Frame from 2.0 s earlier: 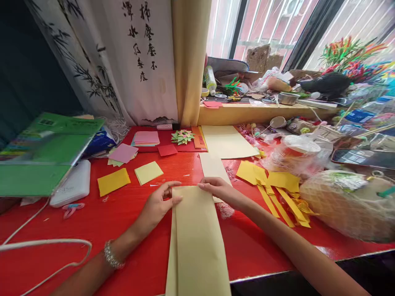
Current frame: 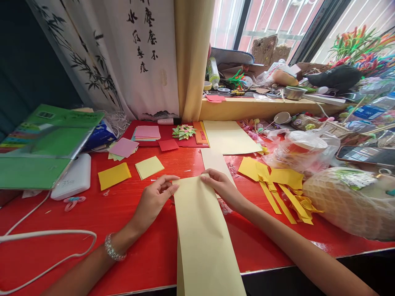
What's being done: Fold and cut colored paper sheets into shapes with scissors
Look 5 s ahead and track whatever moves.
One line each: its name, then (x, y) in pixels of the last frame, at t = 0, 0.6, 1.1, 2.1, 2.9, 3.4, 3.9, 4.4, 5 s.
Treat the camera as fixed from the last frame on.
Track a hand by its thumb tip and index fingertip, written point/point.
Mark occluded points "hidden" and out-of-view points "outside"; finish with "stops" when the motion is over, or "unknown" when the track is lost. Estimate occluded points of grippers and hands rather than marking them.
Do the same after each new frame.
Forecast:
long pale yellow paper sheets: (206, 238) (202, 239) (200, 239) (195, 240) (199, 240) (199, 241) (198, 241) (197, 239) (193, 240)
left hand: (179, 184)/(180, 180) (178, 184)/(176, 177) (177, 184)/(176, 185) (176, 184)/(175, 187) (177, 184)/(177, 179) (177, 185)/(176, 178) (177, 183)/(176, 182) stops
right hand: (203, 176)/(202, 182) (199, 181)/(198, 173) (199, 182)/(198, 173) (198, 184)/(196, 176) (199, 182)/(198, 180) (199, 183)/(198, 181) (200, 180)/(198, 172) (205, 174)/(201, 184) (204, 175)/(199, 183)

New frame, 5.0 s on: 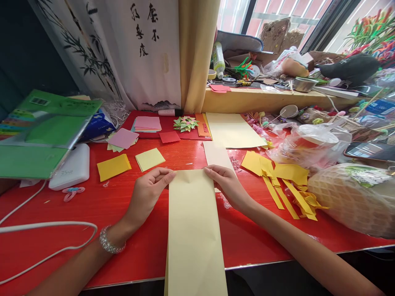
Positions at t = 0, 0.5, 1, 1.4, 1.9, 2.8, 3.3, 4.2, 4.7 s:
long pale yellow paper sheets: (194, 234) (193, 234) (201, 233) (198, 247) (198, 251) (169, 200) (130, 153) (196, 188) (196, 213)
left hand: (176, 174)/(175, 175) (174, 172)/(173, 175) (176, 174)/(174, 181) (190, 191)/(191, 193) (188, 193)/(188, 197) (138, 153)/(139, 156) (60, 151)/(78, 142) (162, 160)/(167, 164) (178, 174)/(178, 170)
right hand: (208, 168)/(201, 176) (206, 169)/(198, 177) (207, 169)/(204, 182) (190, 192)/(201, 205) (187, 198)/(200, 207) (195, 189)/(208, 200) (204, 171)/(199, 178) (210, 165)/(209, 150) (202, 172)/(200, 180)

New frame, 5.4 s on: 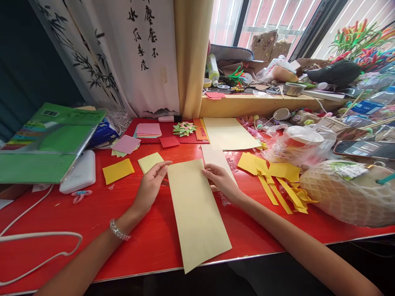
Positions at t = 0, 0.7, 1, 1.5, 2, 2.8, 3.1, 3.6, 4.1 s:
long pale yellow paper sheets: (196, 211) (205, 210) (208, 216) (209, 224) (210, 225) (210, 226) (209, 226) (207, 227) (205, 230)
left hand: (169, 167)/(172, 161) (175, 173)/(176, 166) (178, 175)/(179, 168) (179, 179)/(181, 172) (182, 182)/(183, 176) (181, 180)/(182, 176) (181, 179)/(182, 177) (180, 179)/(181, 178) (179, 178)/(179, 181)
right hand: (204, 169)/(198, 172) (207, 168)/(203, 153) (201, 173)/(197, 161) (204, 170)/(202, 169) (206, 169)/(204, 171) (206, 169)/(204, 172) (205, 170)/(204, 172) (203, 170)/(200, 172) (202, 171)/(201, 175)

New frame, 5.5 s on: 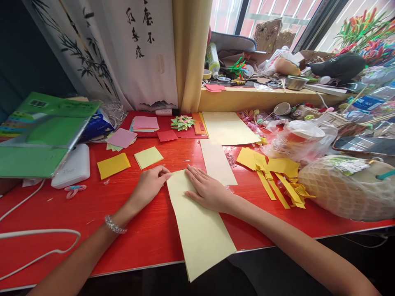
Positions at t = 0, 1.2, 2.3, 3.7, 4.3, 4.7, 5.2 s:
long pale yellow paper sheets: (197, 220) (188, 229) (182, 243) (190, 238) (198, 226) (201, 234) (185, 200)
left hand: (172, 173)/(171, 177) (179, 181)/(185, 175) (180, 187)/(189, 180) (181, 180)/(179, 184) (167, 168)/(179, 166) (181, 177)/(174, 186) (163, 159)/(163, 161)
right hand: (185, 195)/(184, 172) (186, 207)/(180, 180) outside/(203, 263) (179, 180)/(188, 189) (185, 169)/(183, 180) (181, 204)/(184, 202) (186, 171)/(182, 176)

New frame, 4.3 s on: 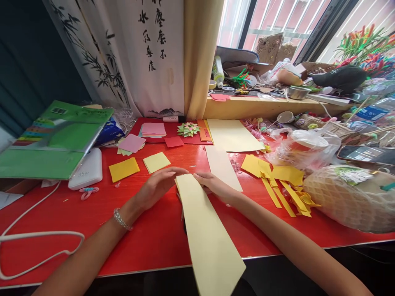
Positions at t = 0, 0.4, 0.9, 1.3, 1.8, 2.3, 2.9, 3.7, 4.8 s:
long pale yellow paper sheets: (207, 230) (209, 238) (193, 204) (189, 176) (180, 190) (181, 210) (189, 217) (185, 243) (182, 234)
left hand: (177, 173)/(188, 171) (190, 182)/(183, 190) (173, 164)/(172, 166) (174, 167)/(172, 168) (164, 159)/(165, 158) (174, 168)/(175, 167) (178, 170)/(181, 174) (191, 186)/(191, 194) (192, 186)/(192, 192)
right hand: (193, 174)/(191, 185) (190, 208)/(192, 206) (194, 176)/(190, 181) (199, 171)/(193, 172) (193, 193)/(190, 197) (197, 173)/(193, 176) (199, 175)/(199, 178) (192, 183)/(191, 187) (194, 175)/(198, 182)

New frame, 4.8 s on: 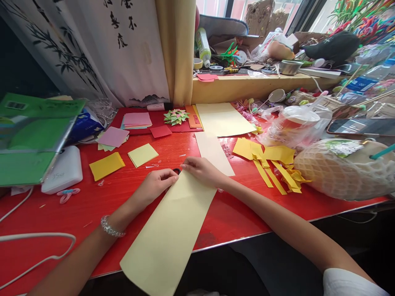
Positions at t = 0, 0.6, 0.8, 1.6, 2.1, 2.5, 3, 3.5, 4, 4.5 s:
long pale yellow paper sheets: (173, 226) (188, 188) (194, 180) (200, 161) (192, 148) (180, 151) (186, 175) (186, 190) (190, 199) (191, 202)
left hand: (180, 177)/(181, 183) (175, 175)/(175, 180) (173, 173)/(172, 179) (164, 165)/(165, 170) (166, 161)/(162, 168) (155, 156)/(153, 158) (157, 154)/(158, 152) (165, 163)/(164, 164) (169, 166)/(167, 151) (168, 164)/(165, 163)
right hand: (182, 165)/(187, 172) (203, 144)/(206, 150) (209, 140)/(211, 146) (222, 128)/(224, 135) (223, 127)/(221, 131) (209, 148)/(207, 150) (191, 158)/(185, 156) (193, 153)/(190, 140) (196, 153)/(188, 151) (192, 155)/(187, 152)

